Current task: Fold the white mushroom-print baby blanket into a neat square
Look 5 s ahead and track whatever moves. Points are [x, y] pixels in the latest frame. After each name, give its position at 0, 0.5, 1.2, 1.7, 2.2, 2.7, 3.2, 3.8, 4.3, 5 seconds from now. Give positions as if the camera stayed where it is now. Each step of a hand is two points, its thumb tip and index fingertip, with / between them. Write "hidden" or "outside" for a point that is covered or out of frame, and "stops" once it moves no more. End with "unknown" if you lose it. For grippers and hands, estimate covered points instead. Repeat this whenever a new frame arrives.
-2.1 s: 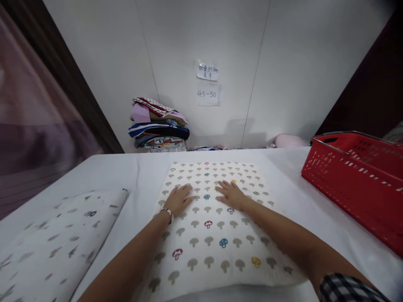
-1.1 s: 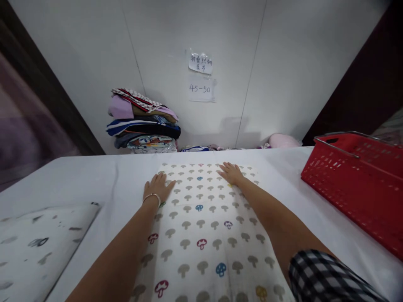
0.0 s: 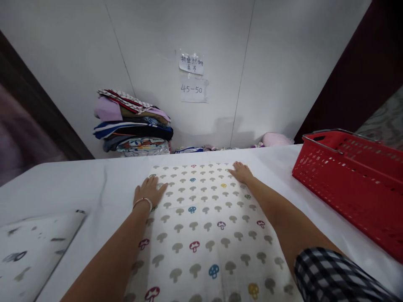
left hand: [165, 183]/[157, 177] [166, 184]/[158, 177] [167, 175]/[159, 169] [167, 218]/[162, 203] outside/[127, 286] outside outside outside outside outside
right hand: [230, 170]/[233, 164] [222, 179]/[225, 170] [222, 177]/[225, 169] [224, 181]/[227, 174] [277, 235]/[271, 219] [303, 264]/[291, 244] outside outside outside outside

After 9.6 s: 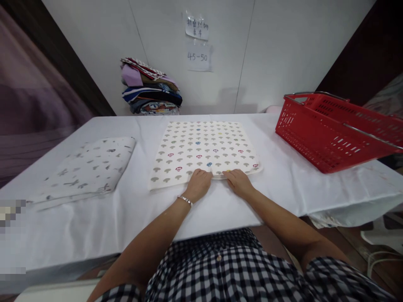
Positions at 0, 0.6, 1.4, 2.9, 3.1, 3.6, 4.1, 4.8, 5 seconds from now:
left hand: [207, 179]/[211, 180] [208, 179]/[213, 178] [186, 181]/[189, 178] [181, 185]/[183, 184] [180, 183]/[184, 184] [176, 187]/[181, 187] [175, 188]/[182, 184] stops
right hand: [228, 179]/[223, 175] [217, 178]/[215, 178] [217, 179]/[214, 178] [217, 180]/[213, 178] [217, 179]/[213, 178] [217, 183]/[213, 182] [217, 183]/[213, 181] [214, 183]/[208, 179] [202, 185]/[197, 182]

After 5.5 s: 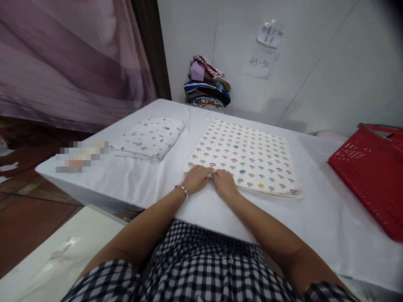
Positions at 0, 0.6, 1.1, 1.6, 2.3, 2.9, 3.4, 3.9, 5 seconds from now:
left hand: [207, 177]/[213, 171] [186, 171]/[188, 167] [189, 165]/[187, 161] [184, 174]/[190, 169] [184, 175]/[188, 174] [187, 171]/[187, 172] [188, 170]/[186, 169] [209, 177]/[211, 173] [210, 176]/[211, 174]
right hand: [215, 178]/[212, 175] [215, 178]/[213, 177] [215, 179]/[212, 176] [216, 180]/[212, 178] [216, 180]/[211, 178] [217, 181]/[208, 175] [210, 178]/[210, 180] [212, 178]/[212, 174] [297, 198]/[290, 192]

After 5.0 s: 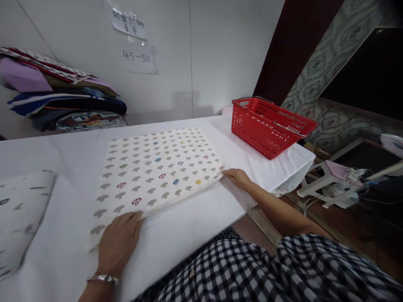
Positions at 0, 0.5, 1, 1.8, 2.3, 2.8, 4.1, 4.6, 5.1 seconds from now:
white mushroom-print baby blanket: [159, 166] [159, 166] [159, 166] [159, 166] [159, 166] [159, 166] [161, 167] [165, 181] [165, 167]
left hand: [140, 220]/[142, 214] [140, 220]/[141, 214] [140, 219]/[142, 214] [140, 220]/[140, 213] [140, 220]/[140, 214] [140, 220]/[140, 214] [137, 221]/[138, 212] [122, 262]/[144, 243] [111, 185]/[127, 177]
right hand: [226, 175]/[221, 173] [226, 174]/[220, 173] [226, 176]/[222, 175] [223, 170]/[219, 171] [224, 174]/[221, 175] [226, 176]/[221, 175] [230, 173]/[224, 171] [248, 187]/[239, 184] [228, 152]/[222, 147]

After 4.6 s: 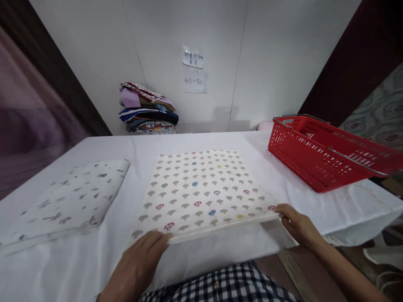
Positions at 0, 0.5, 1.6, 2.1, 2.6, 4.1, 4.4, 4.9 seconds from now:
white mushroom-print baby blanket: [201, 189] [202, 179] [203, 174] stops
left hand: [157, 247]/[173, 238] [161, 180]/[171, 175] [174, 156]/[177, 156] [177, 154]/[176, 157] [159, 160]/[156, 162] [184, 157]/[185, 156] stops
right hand: [282, 218]/[272, 211] [262, 171]/[257, 165] [230, 150]/[230, 151] [230, 151]/[232, 152] [236, 154]/[239, 157] [216, 153]/[213, 150] stops

